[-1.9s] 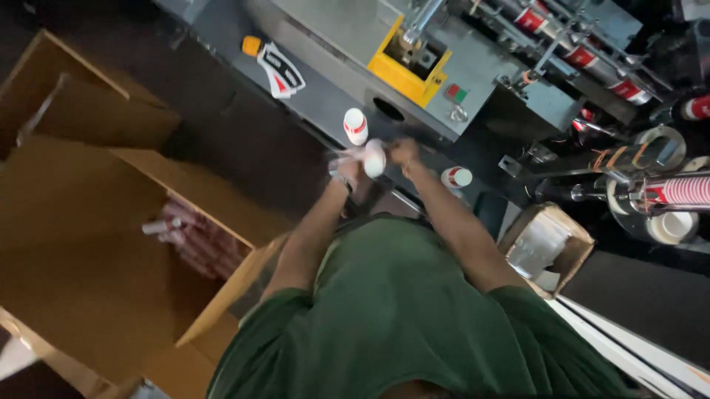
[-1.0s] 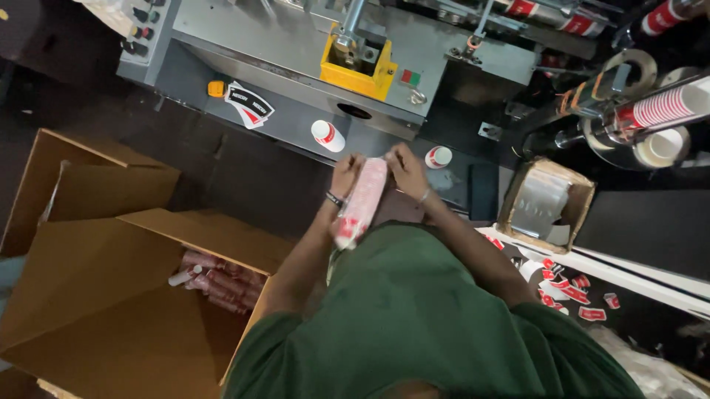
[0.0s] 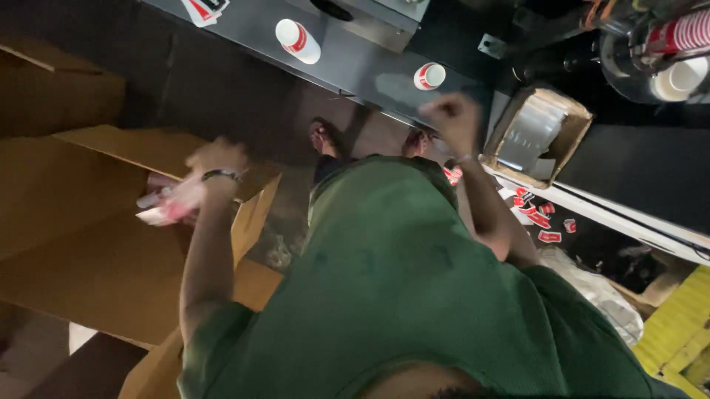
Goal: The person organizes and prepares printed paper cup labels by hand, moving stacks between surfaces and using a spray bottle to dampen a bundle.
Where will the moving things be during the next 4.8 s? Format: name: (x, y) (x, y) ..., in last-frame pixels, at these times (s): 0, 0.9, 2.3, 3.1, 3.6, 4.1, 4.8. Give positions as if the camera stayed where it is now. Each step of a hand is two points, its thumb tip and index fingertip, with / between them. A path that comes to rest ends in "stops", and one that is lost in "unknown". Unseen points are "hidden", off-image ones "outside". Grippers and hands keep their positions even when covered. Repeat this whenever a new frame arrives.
sleeved stack of red paper cups: (175, 204) (158, 209) hidden hidden hidden hidden hidden
tall stack of red paper cups: (679, 33) (537, 21) (418, 45) (336, 44) stops
short stack of red paper cups: (429, 76) (429, 76) (316, 121) (328, 94) (330, 101) hidden hidden
left hand: (263, 168)/(251, 152) (320, 110)/(336, 33) (289, 114)/(329, 115) (314, 101)/(324, 84) (313, 100)/(330, 85) (354, 117)/(373, 112) (397, 115)/(403, 112)
right hand: (433, 111)/(432, 109) (505, 52)/outside (370, 83)/(372, 56) (332, 91)/(335, 58) (330, 94)/(337, 59) unknown

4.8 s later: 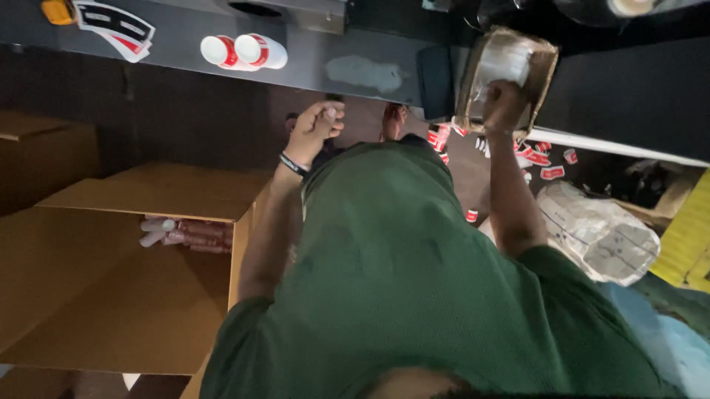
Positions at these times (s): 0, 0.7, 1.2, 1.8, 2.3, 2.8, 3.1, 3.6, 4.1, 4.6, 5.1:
tall stack of red paper cups: (260, 51) (260, 51) (260, 51) (260, 51) (260, 51) (260, 51) (260, 51) (260, 51) (260, 51) (304, 62) (296, 139)
clear plastic sleeve: hidden (292, 111) (295, 129) (288, 119) (307, 123) (308, 119) (308, 141) (296, 190) (270, 80) (302, 70) (292, 141)
black phone: (435, 81) (432, 71) (442, 52) (440, 62) stops
left hand: (334, 113)/(342, 107) (309, 127)/(313, 123) (308, 128)/(310, 126) (322, 135)/(324, 117) (305, 121)/(303, 113) (292, 113)/(297, 118) (274, 125)/(292, 133) (284, 115)/(295, 119) (264, 85)/(265, 79) (304, 76)/(302, 74) (283, 99)/(284, 99)
right hand: (491, 86)/(483, 89) (416, 98)/(458, 71) (422, 62)/(464, 35) (349, 96)/(343, 75) (315, 103)/(315, 102) (318, 103)/(319, 109) (325, 102)/(327, 113) (323, 166)/(324, 178) (267, 50)/(274, 56) (299, 45)/(303, 47) (301, 86)/(304, 88)

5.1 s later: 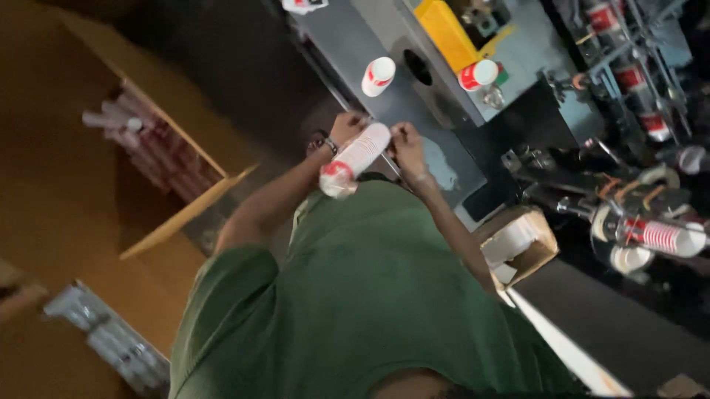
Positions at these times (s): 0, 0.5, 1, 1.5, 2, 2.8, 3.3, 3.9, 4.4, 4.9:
tall stack of red paper cups: (355, 160) (344, 163) (103, 153) (182, 144) hidden hidden hidden hidden hidden hidden
tall stack of red paper cups: (378, 76) (378, 76) (378, 76) (378, 76) (378, 76) (378, 76) (421, 97) (411, 98) stops
medium stack of red paper cups: (663, 236) (663, 236) (663, 236) (588, 188) (512, 139) (448, 115) (428, 128) stops
clear plastic sleeve: (355, 160) (351, 156) (103, 153) (182, 144) hidden hidden hidden hidden hidden hidden
left hand: (371, 126)/(370, 126) (397, 143)/(388, 107) (290, 158)/(296, 138) (350, 166)/(351, 158) (457, 123)/(485, 97) (351, 90)/(350, 86) (412, 114)/(420, 83) outside outside outside
right hand: (393, 130)/(391, 132) (405, 110)/(408, 117) (408, 144)/(409, 129) (638, 214)/(676, 235) (497, 178)/(552, 135) (431, 111)/(465, 99) (524, 158)/(525, 155) (627, 116)/(634, 108) (631, 109)/(636, 101) (575, 150)/(582, 141)

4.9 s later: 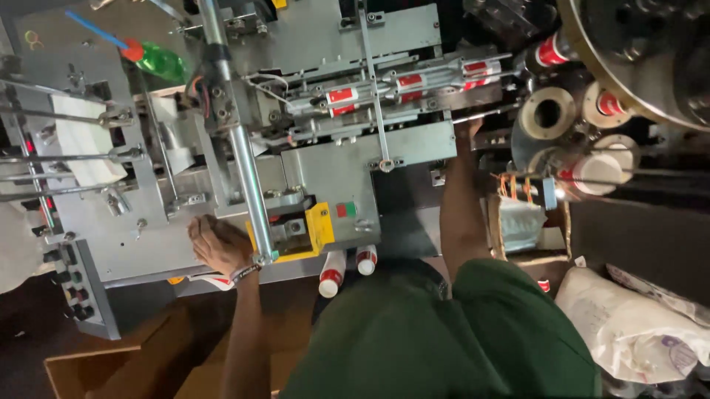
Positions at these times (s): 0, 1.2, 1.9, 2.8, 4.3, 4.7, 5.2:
crumpled paper cup: hidden (476, 310) (511, 372) (543, 373) hidden hidden hidden
left hand: (216, 219)/(204, 212) (197, 220)/(187, 213) (406, 309)/(400, 305) (511, 249)/(505, 244) (594, 236)/(585, 234) (597, 238)/(592, 239) (599, 228)/(591, 229)
right hand: (477, 103)/(474, 85) (489, 295)/(494, 291) (516, 373)/(520, 368) (556, 361)/(550, 365) (619, 343)/(614, 339) (627, 341)/(625, 339) (641, 330)/(637, 326)

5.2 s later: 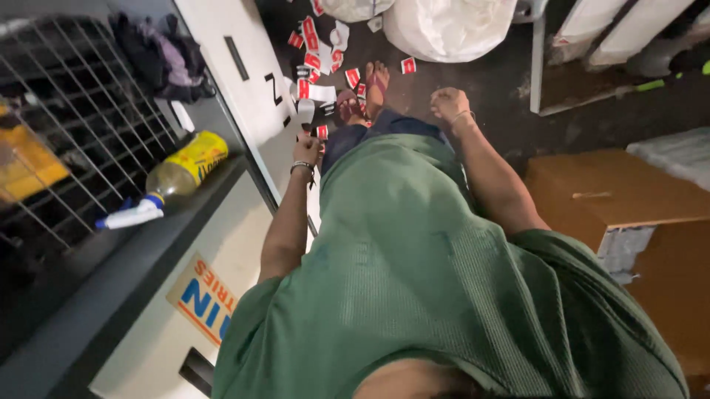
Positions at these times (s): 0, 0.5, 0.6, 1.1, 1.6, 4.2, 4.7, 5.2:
plastic-wrapped paper bundle: hidden hidden hidden hidden hidden (617, 112) (592, 125) (593, 129)
left hand: (319, 140)/(323, 143) (328, 129)/(331, 134) (329, 135)/(330, 140) (346, 143)/(345, 148) (409, 142)/(404, 147) (663, 88)/(634, 81) (634, 102)/(605, 101) (639, 104)/(605, 102)
right hand: (432, 99)/(429, 98) (440, 103)/(438, 103) (437, 109)/(436, 108) (455, 158)/(455, 154) (502, 179)/(499, 176) unknown

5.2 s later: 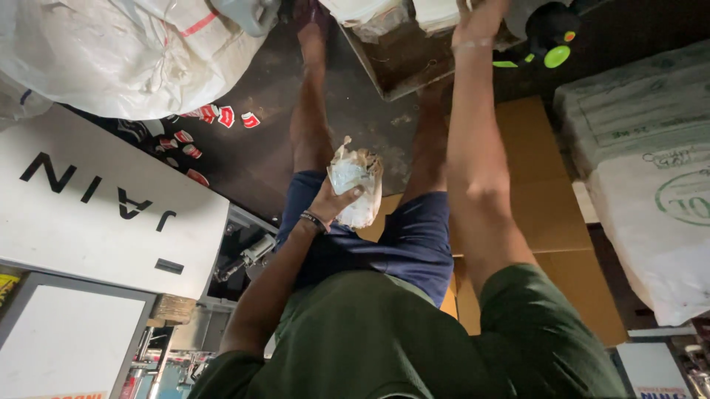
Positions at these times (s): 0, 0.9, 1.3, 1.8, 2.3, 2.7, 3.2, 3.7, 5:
plastic-wrapped paper bundle: (355, 186) outside outside outside hidden hidden hidden hidden hidden
stack of printed cup labels: hidden (552, 245) (534, 350) (414, 372) (294, 382) outside outside (253, 377) (302, 383)
left hand: (361, 188)/(351, 164) (445, 111)/(455, 61) (495, 298)/(507, 249) (395, 341)/(416, 278) outside/(269, 351) outside outside (270, 367)/(256, 352) (297, 387)/(295, 366)

